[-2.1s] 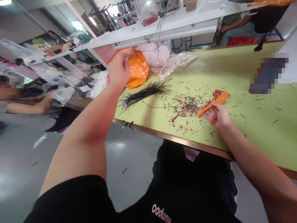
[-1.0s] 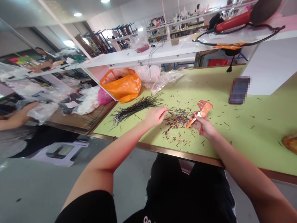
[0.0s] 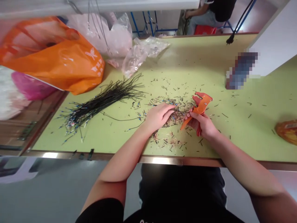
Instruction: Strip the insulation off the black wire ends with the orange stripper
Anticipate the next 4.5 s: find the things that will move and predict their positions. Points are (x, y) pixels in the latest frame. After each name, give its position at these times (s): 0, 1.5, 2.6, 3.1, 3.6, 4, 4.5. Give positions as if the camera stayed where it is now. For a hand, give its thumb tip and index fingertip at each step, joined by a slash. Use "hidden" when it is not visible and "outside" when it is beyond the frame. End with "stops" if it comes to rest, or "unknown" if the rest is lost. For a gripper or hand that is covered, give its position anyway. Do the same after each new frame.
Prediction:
orange wire stripper: (200, 107) (190, 116) (218, 112) (198, 115) (190, 116) stops
single black wire: (145, 122) (140, 130) (141, 112) (144, 130) (145, 129) stops
left hand: (173, 111)/(175, 108) (169, 110)/(170, 110) (133, 95)/(139, 97) (173, 111)/(173, 112) (175, 116)/(176, 117) (177, 118)/(177, 121) (176, 118)/(175, 121)
right hand: (190, 113)/(191, 112) (184, 118)/(187, 129) (212, 115)/(207, 125) (198, 116)/(187, 120) (194, 116)/(180, 123) (196, 115)/(181, 120) (193, 116)/(181, 116)

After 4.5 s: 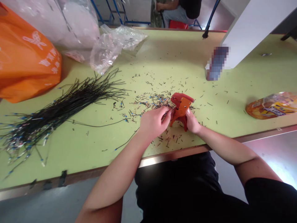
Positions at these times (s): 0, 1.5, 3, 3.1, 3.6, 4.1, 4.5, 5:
orange wire stripper: (181, 108) (185, 106) (178, 100) (178, 99) (183, 97) (190, 93) (199, 92) (200, 96)
single black wire: (139, 129) (142, 130) (140, 116) (140, 116) (140, 116) (143, 117) (147, 118) (147, 119)
left hand: (168, 112)/(168, 116) (175, 118)/(175, 119) (154, 97)/(153, 104) (154, 97)/(152, 103) (154, 97)/(153, 104) (160, 101)/(158, 105) (164, 105)/(162, 108) (163, 106)/(162, 109)
right hand: (185, 108)/(172, 110) (184, 106)/(180, 118) (176, 118)/(175, 118) (176, 118)/(176, 118) (178, 111)/(181, 116) (183, 116)/(173, 101) (182, 111)/(179, 95) (187, 107)/(187, 102)

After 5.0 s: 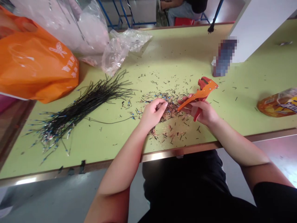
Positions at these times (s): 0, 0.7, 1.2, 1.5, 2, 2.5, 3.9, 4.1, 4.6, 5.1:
orange wire stripper: (204, 93) (210, 93) (204, 95) (208, 93) (202, 112) (207, 96) (183, 95) (187, 92) (191, 95) (182, 101)
left hand: (167, 104)/(166, 107) (167, 105)/(166, 107) (168, 105)/(167, 108) (168, 106)/(168, 108) (168, 106)/(167, 108) (168, 105)/(167, 108) (181, 113)/(181, 113) (177, 112)/(177, 111) (162, 100)/(166, 102) (160, 100)/(160, 97)
right hand: (191, 104)/(190, 99) (202, 92)/(199, 101) (188, 104)/(188, 98) (192, 100)/(191, 91) (192, 107)/(202, 84) (193, 101)/(191, 104) (183, 111)/(175, 109) (182, 107)/(178, 106) (187, 104)/(187, 111) (186, 108)/(180, 114)

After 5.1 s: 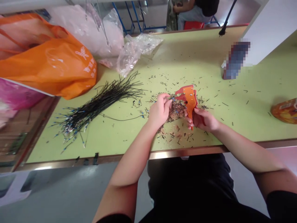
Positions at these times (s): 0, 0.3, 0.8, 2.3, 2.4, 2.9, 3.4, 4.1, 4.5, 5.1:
orange wire stripper: (191, 102) (189, 104) (187, 105) (188, 103) (188, 104) (187, 105) (188, 104) (215, 70) (221, 65) (197, 90)
left hand: (169, 101)/(169, 98) (166, 101)/(170, 99) (169, 101)/(170, 97) (169, 101)/(167, 87) (169, 102)/(167, 87) (167, 103)/(173, 94) (171, 102)/(170, 106) (168, 101)/(169, 104) stops
right hand: (195, 109)/(188, 115) (194, 111)/(187, 117) (191, 112)/(185, 118) (192, 110)/(188, 115) (192, 110)/(187, 117) (187, 111)/(188, 119) (186, 113)/(191, 120) (217, 81)/(219, 71) (225, 75)/(225, 68) (188, 102)/(187, 95)

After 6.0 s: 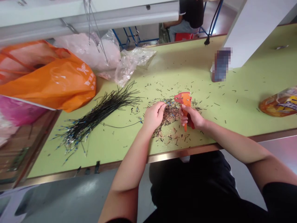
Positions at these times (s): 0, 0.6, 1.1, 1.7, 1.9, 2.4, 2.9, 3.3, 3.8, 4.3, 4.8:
orange wire stripper: (186, 104) (182, 108) (182, 108) (182, 108) (225, 91) (185, 108) (183, 108) (184, 108) (185, 108) (186, 106) (185, 109)
single black wire: (155, 115) (156, 115) (156, 115) (151, 114) (133, 120) (155, 117) (161, 123) (162, 124) (164, 125) (165, 125) (157, 118)
left hand: (164, 105)/(166, 106) (165, 106)/(167, 107) (165, 106)/(167, 109) (149, 102)/(155, 103) (121, 95)/(129, 99) (165, 106)/(166, 105) (172, 113)/(173, 117) (173, 114)/(174, 119) (175, 117)/(176, 121) (176, 118)/(177, 122) (167, 108)/(169, 111)
right hand: (182, 104)/(184, 115) (182, 107)/(180, 119) (176, 109)/(182, 120) (187, 110)/(185, 119) (221, 91)/(209, 101) (187, 108)/(179, 118) (185, 108)/(173, 114) (185, 107)/(174, 113) (187, 106)/(178, 118) (184, 106)/(183, 119) (190, 102)/(181, 121)

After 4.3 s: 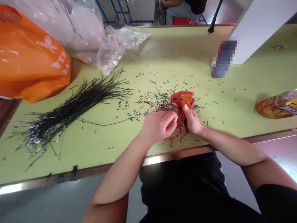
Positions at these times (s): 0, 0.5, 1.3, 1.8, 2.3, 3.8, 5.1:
orange wire stripper: (185, 104) (184, 108) (181, 109) (182, 107) (232, 87) (181, 107) (183, 103)
single black wire: (160, 126) (151, 117) (150, 117) (150, 117) (129, 117) (158, 124) (158, 123)
left hand: (173, 118)/(174, 122) (163, 105)/(164, 108) (161, 106)/(163, 109) (162, 103)/(163, 108) (112, 88)/(120, 96) (169, 113)/(170, 116) (170, 112)/(171, 115)
right hand: (184, 104)/(180, 119) (191, 101)/(179, 121) (178, 108)/(179, 125) (187, 105)/(180, 122) (234, 82)/(218, 97) (184, 106)/(169, 116) (188, 98)/(179, 116)

